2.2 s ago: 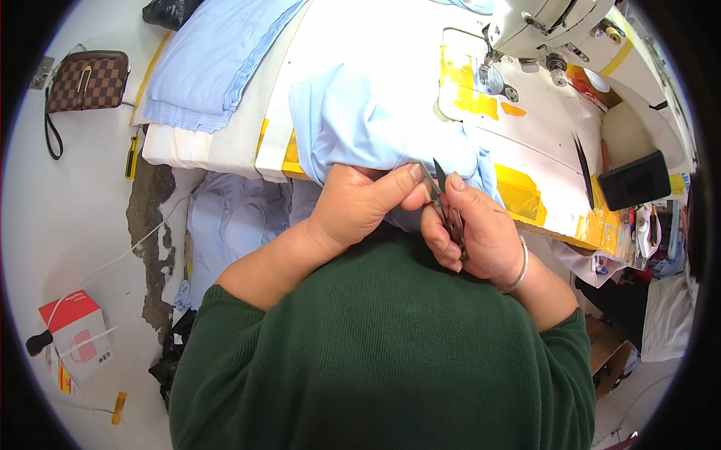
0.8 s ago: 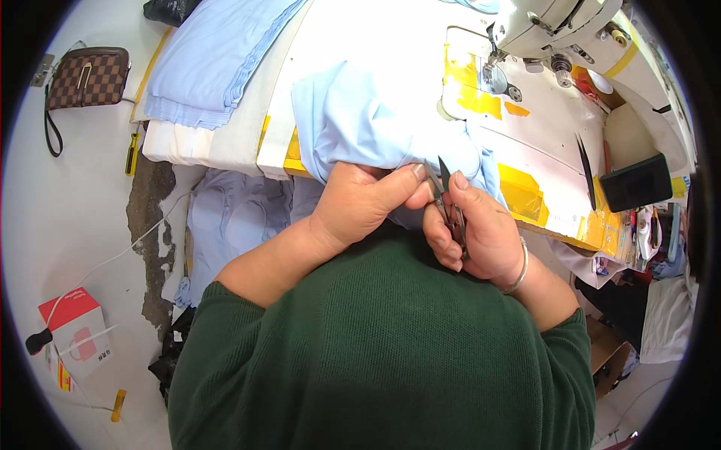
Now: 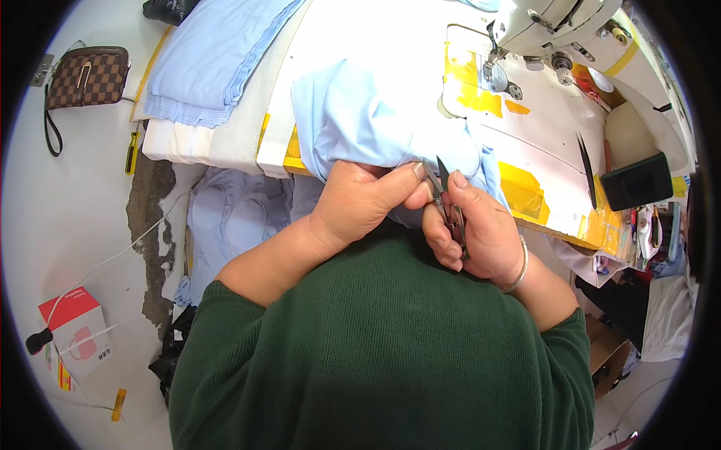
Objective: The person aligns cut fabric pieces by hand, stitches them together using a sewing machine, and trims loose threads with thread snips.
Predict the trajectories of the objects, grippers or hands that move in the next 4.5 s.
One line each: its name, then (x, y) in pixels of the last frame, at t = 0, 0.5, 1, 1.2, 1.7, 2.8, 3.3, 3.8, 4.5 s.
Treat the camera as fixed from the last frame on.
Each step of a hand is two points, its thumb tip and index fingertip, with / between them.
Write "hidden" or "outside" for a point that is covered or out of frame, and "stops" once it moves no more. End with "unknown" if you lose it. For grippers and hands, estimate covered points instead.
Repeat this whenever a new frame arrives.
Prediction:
left hand: (416, 167)/(429, 160) (416, 167)/(429, 153) (420, 166)/(431, 160) (419, 169)/(430, 143) (418, 165)/(430, 153) (419, 167)/(431, 155) (419, 167)/(431, 159) stops

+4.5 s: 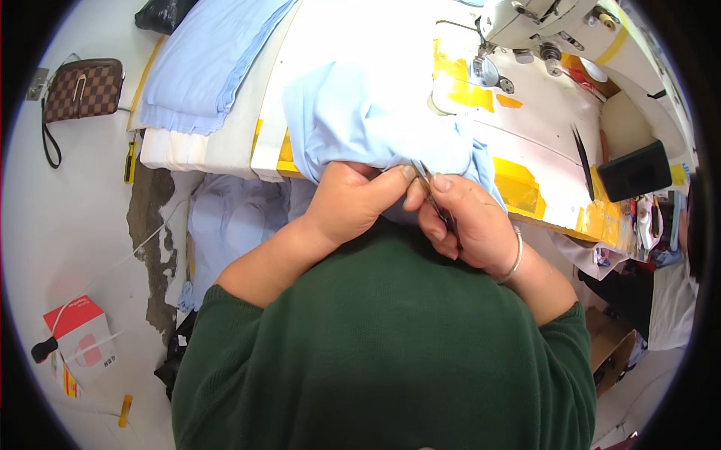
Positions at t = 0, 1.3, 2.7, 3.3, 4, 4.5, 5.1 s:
light blue garment: (374, 128) (409, 140) (426, 151) (424, 150) (420, 146) (399, 132) (395, 133)
metal thread snips: (436, 199) (542, 132) stops
left hand: (408, 170)/(424, 159) (337, 97)/(351, 60) (435, 94)/(431, 82) (450, 106)/(442, 105) (434, 92)/(429, 96) (390, 71)/(398, 80) (356, 76)/(364, 82)
right hand: (439, 172)/(417, 209) (446, 102)/(461, 90) (470, 110)/(463, 107) (473, 109)/(464, 109) (477, 109)/(471, 111) (470, 95)/(454, 86) (449, 110)/(444, 101)

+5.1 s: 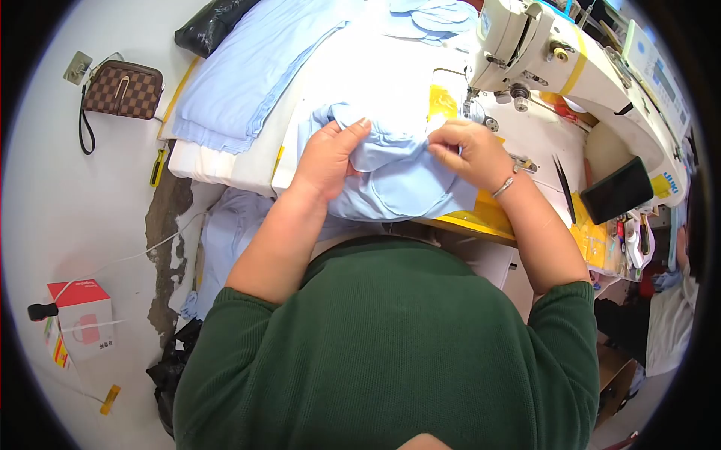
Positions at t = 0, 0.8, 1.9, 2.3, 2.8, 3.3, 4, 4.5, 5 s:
light blue garment: (391, 164) (390, 168) (401, 182) (400, 179) (402, 187) (408, 190) (402, 168) (388, 176) (393, 174)
left hand: (362, 117)/(369, 122) (382, 132)/(387, 125) (408, 148)/(416, 129) (400, 121)/(406, 131) (414, 137)/(412, 139) (421, 140)/(419, 143) (433, 178)/(414, 129) (354, 145)/(383, 131) (358, 131)/(369, 121)
right hand: (436, 146)/(432, 139) (448, 152)/(440, 149) (440, 153)/(429, 135) (442, 126)/(427, 127) (442, 136)/(423, 138) (442, 164)/(428, 147) (437, 154)/(408, 129) (433, 151)/(424, 152) (457, 136)/(438, 145)

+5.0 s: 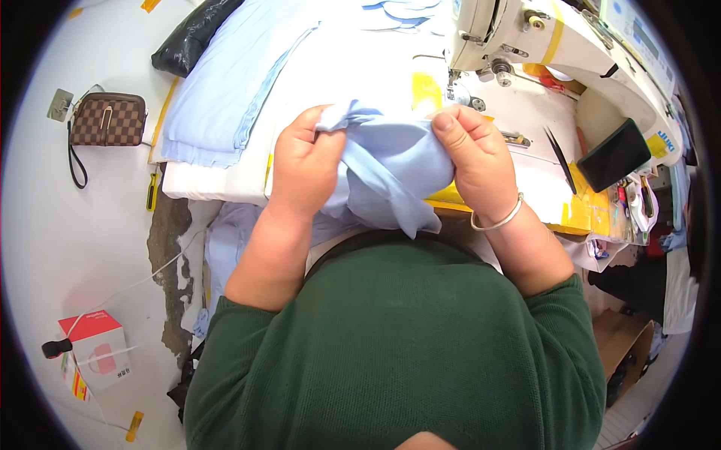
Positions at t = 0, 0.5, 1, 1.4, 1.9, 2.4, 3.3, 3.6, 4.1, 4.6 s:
light blue garment: (381, 166) (403, 188) (419, 186) (404, 168) (412, 166) (377, 156) (372, 143) stops
metal thread snips: (511, 138) (511, 138) (511, 138) (511, 138) (511, 138) (495, 136) (450, 166) stops
left hand: (341, 128)/(351, 116) (416, 153)/(420, 144) (419, 159)/(431, 144) (434, 165)/(433, 142) (451, 175)/(444, 144) (426, 143)/(429, 136) (423, 146)/(429, 137) stops
right hand: (441, 120)/(423, 132) (438, 146)/(427, 141) (472, 155)/(451, 139) (454, 181)/(444, 142) (469, 181)/(463, 155) (507, 145)/(502, 128) (450, 163)/(448, 166) (449, 163)/(447, 166) unknown

